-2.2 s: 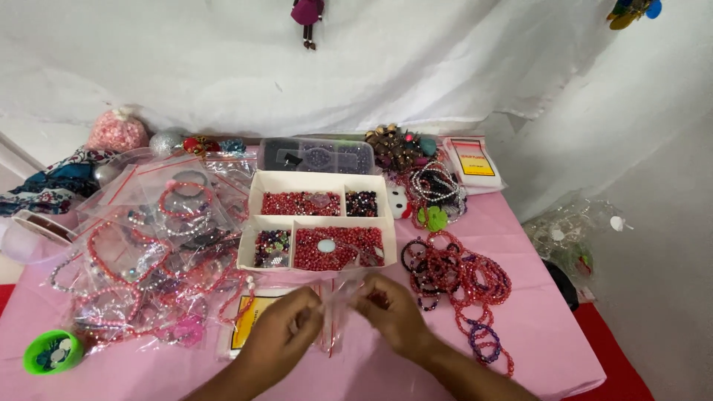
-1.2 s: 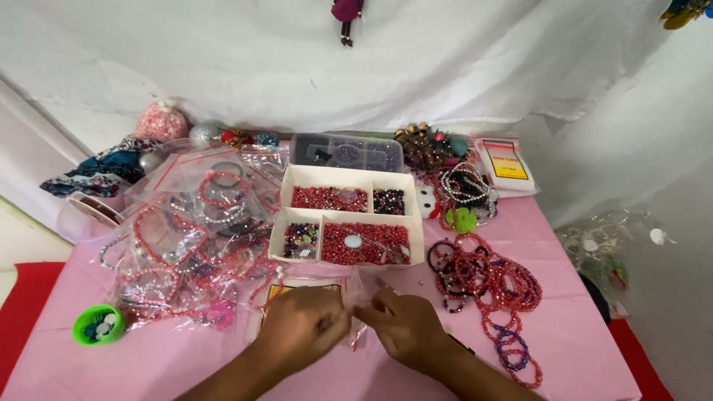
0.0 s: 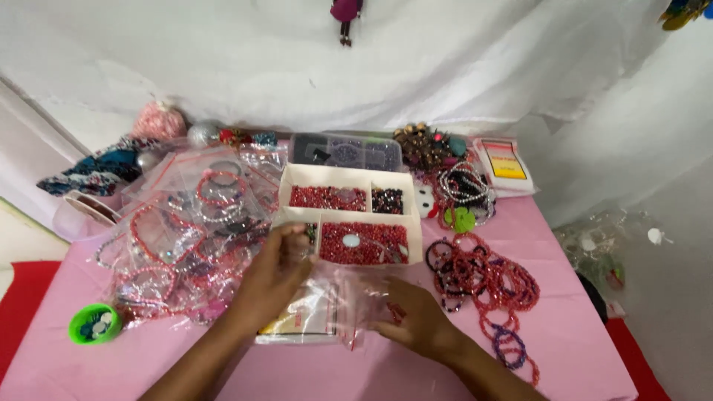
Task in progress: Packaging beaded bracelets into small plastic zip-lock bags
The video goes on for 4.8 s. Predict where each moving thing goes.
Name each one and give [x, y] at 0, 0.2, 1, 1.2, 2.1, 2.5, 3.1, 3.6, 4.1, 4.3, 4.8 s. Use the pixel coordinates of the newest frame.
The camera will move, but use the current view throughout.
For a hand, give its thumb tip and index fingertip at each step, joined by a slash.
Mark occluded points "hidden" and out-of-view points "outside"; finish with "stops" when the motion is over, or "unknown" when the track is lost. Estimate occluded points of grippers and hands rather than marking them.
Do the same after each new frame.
small clear zip-lock bag: [348, 296] [336, 337] [331, 306] [339, 307] [336, 314] [334, 330] [340, 304] [334, 302] [344, 311] [344, 323] [337, 288]
red beaded bracelet: [394, 312] [385, 335] [401, 307] [405, 301] [365, 279] [365, 287] [354, 282] [331, 313] [344, 329] [342, 338] [323, 308]
left hand: [312, 261]/[305, 228] [347, 333]/[349, 314] [341, 302]/[346, 297] [342, 302]/[338, 298] [348, 295]/[358, 286] [346, 288]/[361, 290] [338, 276]/[350, 273] [342, 277]/[352, 282] [339, 277]/[339, 278] [348, 289]/[351, 289] [317, 260]/[322, 257]
right hand: [363, 326]/[358, 284] [355, 357]/[339, 318] [393, 301]/[382, 278] [407, 290]/[399, 289] [376, 262]/[377, 257] [373, 270]/[370, 266] [369, 272]/[358, 265] [357, 286]/[352, 290] [362, 290]/[362, 288] [355, 292]/[350, 286] [368, 279]/[369, 282]

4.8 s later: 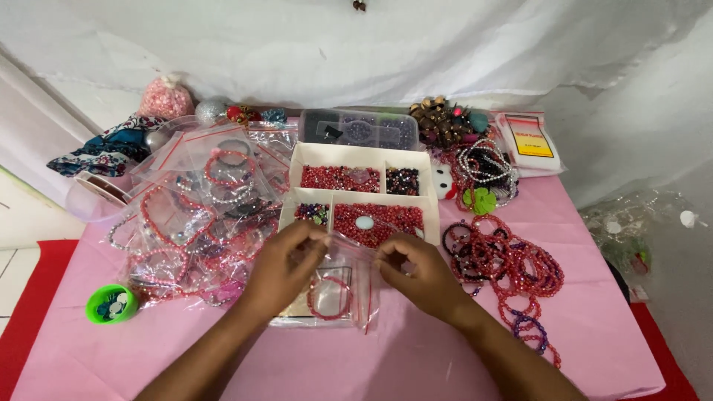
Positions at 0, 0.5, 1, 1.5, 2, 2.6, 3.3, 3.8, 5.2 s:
small clear zip-lock bag: [343, 278] [239, 241] [232, 260] [225, 281] [218, 302] [218, 302] [218, 302] [218, 302] [211, 307]
red beaded bracelet: [329, 299] [268, 259] [258, 286] [246, 315] [234, 346] stops
small clear zip-lock bag: hidden hidden hidden hidden hidden [360, 292] [357, 267] [353, 242] [416, 245]
left hand: [325, 245]/[330, 242] [247, 192]/[251, 192] [212, 148]/[192, 108] [300, 227]/[307, 214] [348, 335]/[359, 261] [351, 337]/[361, 262] [364, 328]/[380, 249] [321, 247]/[318, 250] [261, 334]/[251, 299]
right hand: [378, 265]/[379, 268] [376, 257]/[379, 264] [371, 265]/[370, 270] [379, 282]/[383, 283] [382, 294]/[353, 288] [373, 302]/[371, 305] [392, 250]/[380, 245] [388, 247]/[384, 253] [423, 240]/[428, 253]

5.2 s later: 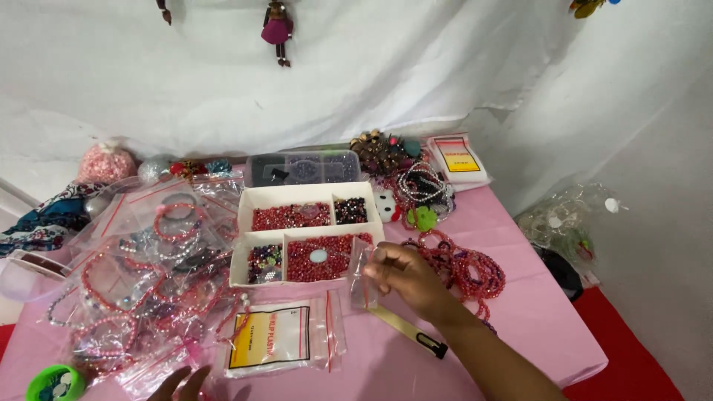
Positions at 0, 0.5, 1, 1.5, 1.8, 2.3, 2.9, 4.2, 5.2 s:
small clear zip-lock bag: [167, 373] [162, 388] stops
small clear zip-lock bag: [362, 273] [341, 294] [334, 299] [339, 303] [338, 316] [330, 308] [349, 286] [329, 273] [341, 305]
left hand: [227, 391]/[212, 357] [343, 307]/[333, 290] [319, 293]/[321, 302] [336, 307]/[320, 310] [347, 325]/[334, 327] [319, 300]/[313, 317] [301, 290]/[308, 283] [289, 270]/[288, 271] [330, 312]/[331, 295]
right hand: [368, 268]/[375, 279] [347, 296]/[343, 300] [355, 288]/[353, 301] [345, 300]/[344, 313] [341, 310]/[351, 322] [347, 309]/[331, 312] [362, 299]/[343, 276] [340, 302]/[350, 251] [336, 321]/[334, 287]

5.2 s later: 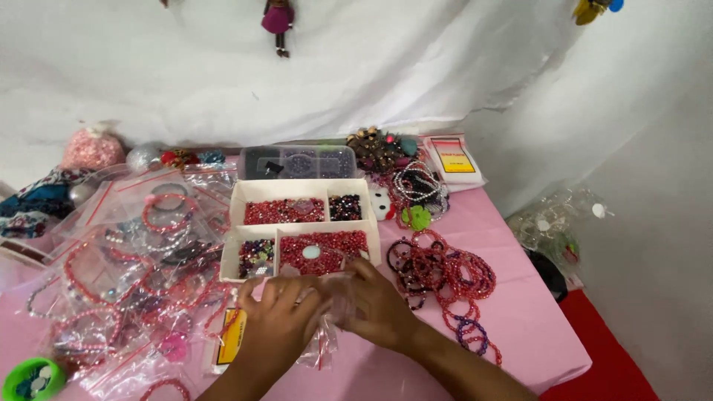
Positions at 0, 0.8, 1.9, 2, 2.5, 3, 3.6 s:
small clear zip-lock bag: [332, 301] [319, 318] [317, 313] [319, 317] [303, 321] [305, 357] [305, 357]
red beaded bracelet: hidden hidden hidden [465, 296] [474, 260] [364, 303] [334, 303]
left hand: [320, 308]/[322, 291] [327, 307]/[328, 304] [325, 301]/[326, 299] [326, 307]/[324, 297] [313, 291]/[283, 252] [325, 319]/[322, 274] [310, 298]/[322, 289]
right hand: [327, 317]/[325, 283] [436, 266]/[431, 246] [460, 299]/[470, 291] [449, 305]/[467, 294] [491, 245]/[488, 249] [391, 276]/[378, 277] [357, 285]/[349, 285]

